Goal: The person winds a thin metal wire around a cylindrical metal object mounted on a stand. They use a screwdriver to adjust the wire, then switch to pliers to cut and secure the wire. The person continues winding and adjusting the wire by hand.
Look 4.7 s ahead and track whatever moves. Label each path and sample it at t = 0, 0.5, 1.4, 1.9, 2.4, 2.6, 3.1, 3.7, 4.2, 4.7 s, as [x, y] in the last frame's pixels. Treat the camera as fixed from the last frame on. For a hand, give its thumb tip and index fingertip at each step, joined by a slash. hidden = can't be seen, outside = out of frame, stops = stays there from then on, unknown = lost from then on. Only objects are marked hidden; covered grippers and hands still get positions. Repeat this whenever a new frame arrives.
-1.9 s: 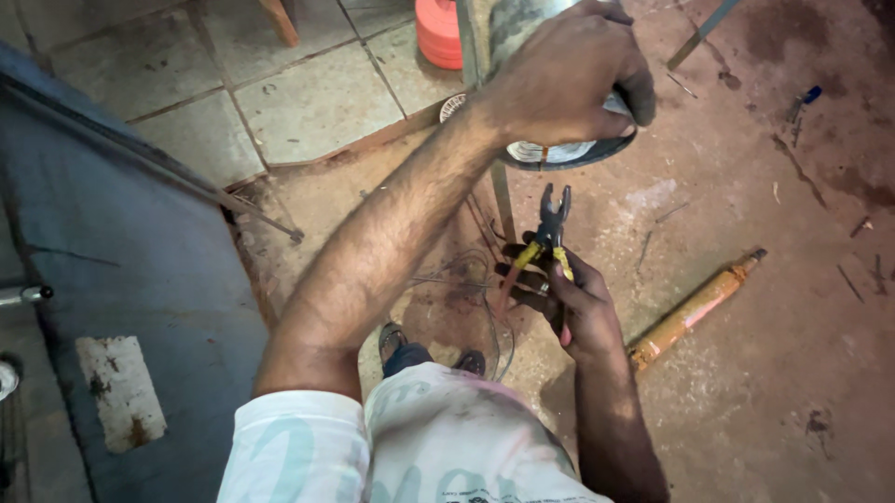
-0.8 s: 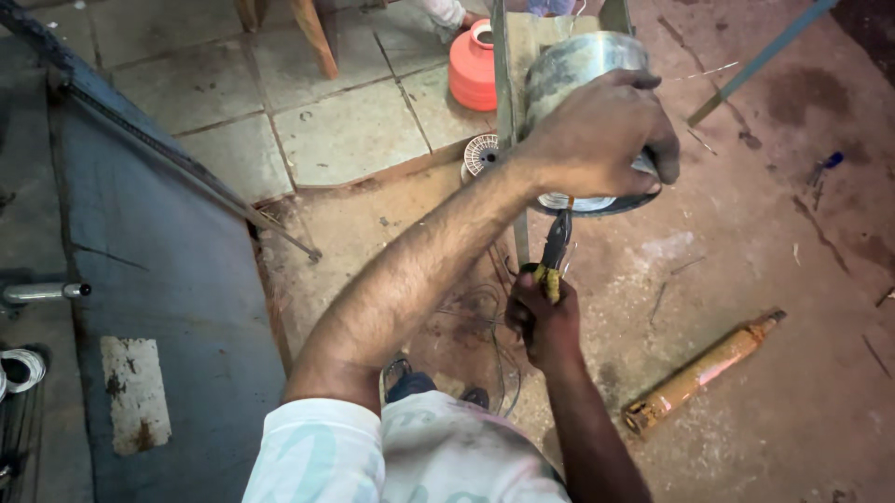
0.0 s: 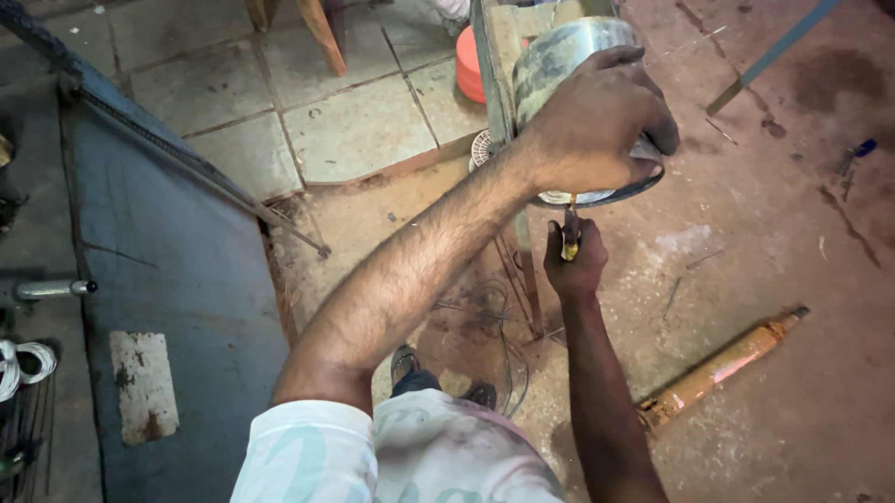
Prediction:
pliers with yellow and red handles: [571, 238] [565, 243] [533, 273] [537, 261] [541, 261] [544, 262] [557, 307] [540, 265] [549, 279] [566, 260]
metal cylinder with wire windings: [580, 101] [582, 103] [566, 122] [568, 119] [568, 118] [567, 119] [567, 123] stops
left hand: [649, 172]/[663, 151] [645, 162]/[657, 149] [614, 166]/[636, 144] [617, 162]/[637, 146] [620, 163]/[638, 147] [621, 164]/[638, 147] [614, 162]/[637, 140] [624, 162]/[644, 143] stops
right hand: [553, 224]/[568, 232] [545, 237]/[560, 237] [524, 292]/[520, 273] [531, 279]/[521, 259] [531, 275]/[522, 262] [531, 276]/[522, 263] [544, 306]/[547, 298] [542, 279]/[519, 260] [539, 297]/[530, 277] [558, 274]/[580, 238]

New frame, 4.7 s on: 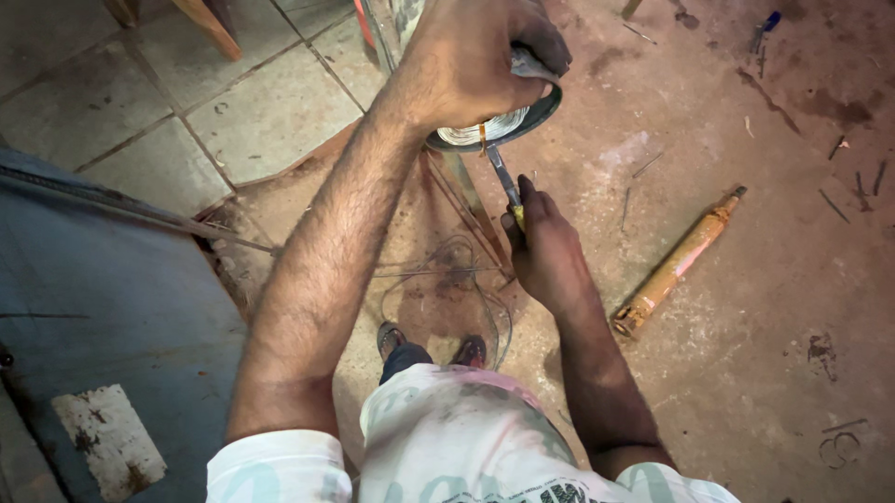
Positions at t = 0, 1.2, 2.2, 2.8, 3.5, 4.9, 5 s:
pliers with yellow and red handles: [512, 200] [513, 153] [514, 231] [545, 268] [557, 287] [547, 295] [544, 297]
metal cylinder with wire windings: [482, 56] [481, 48] [485, 64] [457, 61] [482, 58] [468, 50] [469, 52]
left hand: [543, 86]/[556, 58] [541, 84]/[556, 51] [548, 84]/[555, 53] [511, 92]/[523, 56] [510, 89]/[537, 45] [479, 69]/[518, 34] [482, 68]/[516, 33]
right hand: [508, 216]/[520, 173] [500, 168]/[485, 168] [505, 257]/[491, 233] [536, 285]/[522, 266] [547, 303]/[534, 282] [540, 312]/[530, 294] [537, 314]/[528, 295]

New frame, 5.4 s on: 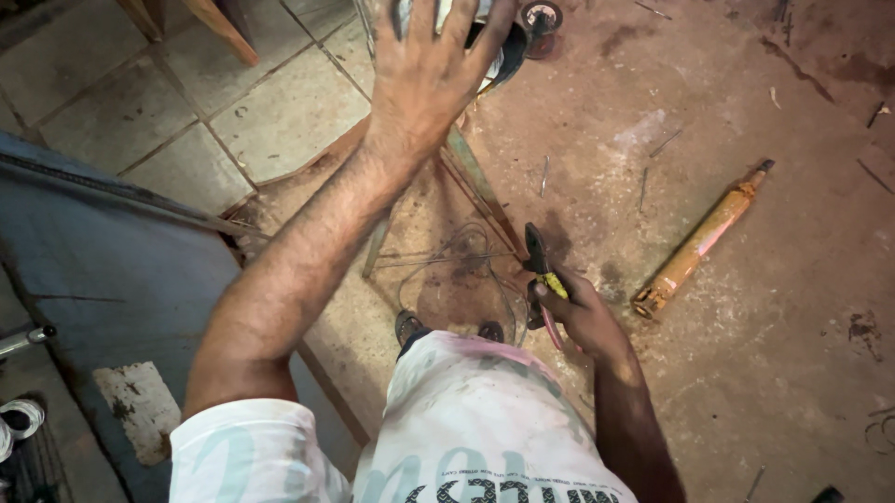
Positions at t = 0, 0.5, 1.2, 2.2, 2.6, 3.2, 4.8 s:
pliers with yellow and red handles: [544, 272] [547, 274] [534, 273] [574, 284] [585, 282] [575, 254] [607, 238]
metal cylinder with wire windings: [454, 25] [456, 34] [447, 10] [385, 18] outside outside hidden
metal stand with swivel cradle: [366, 25] [366, 25] [366, 25] [451, 42] [444, 14] outside hidden
left hand: [464, 35]/outside [417, 70]/outside [455, 45]/outside [392, 83]/[349, 13] unknown
right hand: [536, 289]/[527, 269] [538, 290]/[527, 268] [528, 290]/[521, 265] [563, 299]/[557, 279] [575, 296]/[570, 278] [564, 262]/[561, 253] [597, 254]/[597, 250]

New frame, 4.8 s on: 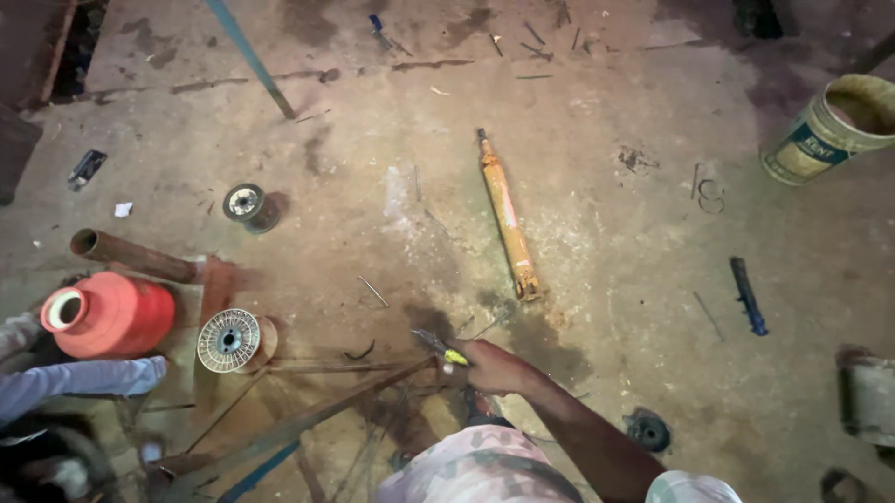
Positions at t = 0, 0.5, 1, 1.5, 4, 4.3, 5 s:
pliers with yellow and red handles: [443, 351] [451, 354] [441, 365] [423, 428] hidden hidden hidden
right hand: [450, 374]/[449, 362] [455, 375]/[445, 357] [445, 390]/[435, 367] [443, 446]/[410, 418] outside outside [221, 467]/[190, 446]

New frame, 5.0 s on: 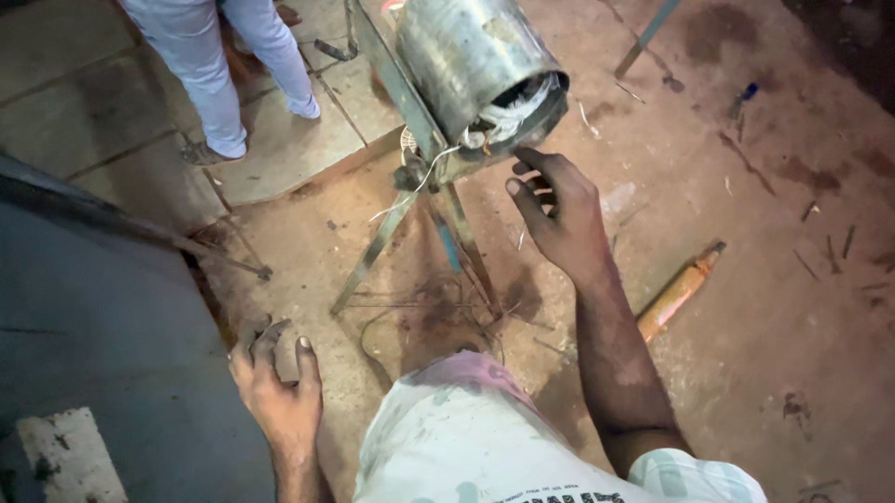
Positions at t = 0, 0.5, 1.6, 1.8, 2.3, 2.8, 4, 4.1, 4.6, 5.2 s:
small dark strips: hidden hidden hidden hidden [405, 265] [411, 260] [425, 229] [436, 240] [400, 269] [377, 273]
left hand: [303, 344]/[285, 326] [342, 315]/[322, 295] [355, 262]/[348, 242] [420, 278]/[424, 257] [398, 250]/[412, 262] [401, 240]/[415, 252] [434, 217]/[435, 217] [447, 245]/[440, 222] [391, 257]/[400, 264] [369, 265]/[379, 264]
right hand: [511, 183]/[518, 152] [505, 138]/[513, 129] [636, 179]/[639, 176] [631, 288]/[623, 285] [490, 216]/[485, 203] [521, 149]/[526, 140] [548, 214]/[554, 203] [524, 248]/[526, 239] [510, 189]/[518, 170] [492, 156]/[499, 143]

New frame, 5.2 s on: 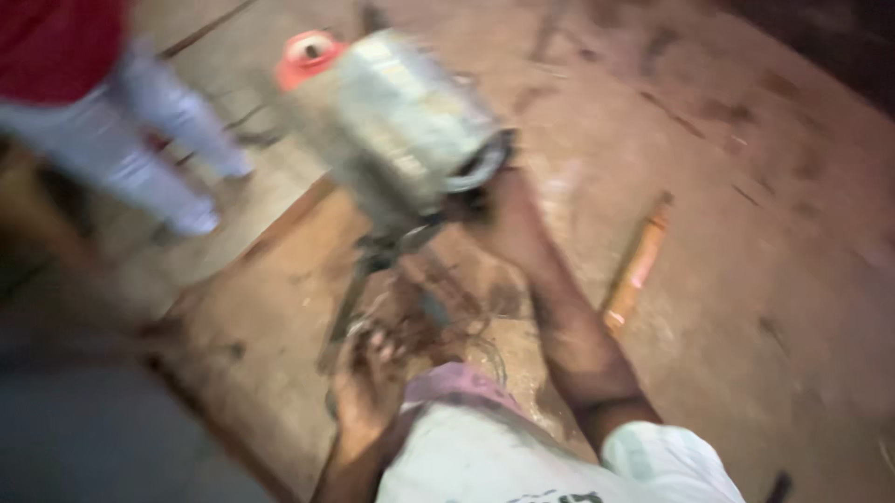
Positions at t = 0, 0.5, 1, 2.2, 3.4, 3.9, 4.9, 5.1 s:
small dark strips: [364, 340] [337, 324] [320, 311] [372, 333] [372, 331] [409, 334] [375, 338] [376, 338]
left hand: [353, 334]/[363, 330] [322, 314]/[335, 316] [310, 293]/[321, 305] [361, 329]/[373, 331] [360, 326]/[374, 327] [378, 342]/[404, 306] [363, 346]/[375, 325] [364, 345]/[376, 324]
right hand: [452, 199]/[455, 184] [393, 215]/[403, 183] [390, 232]/[401, 199] [450, 239]/[448, 218] [450, 243]/[449, 236] [458, 365]/[450, 341] [414, 209]/[406, 195] [412, 210]/[404, 189]

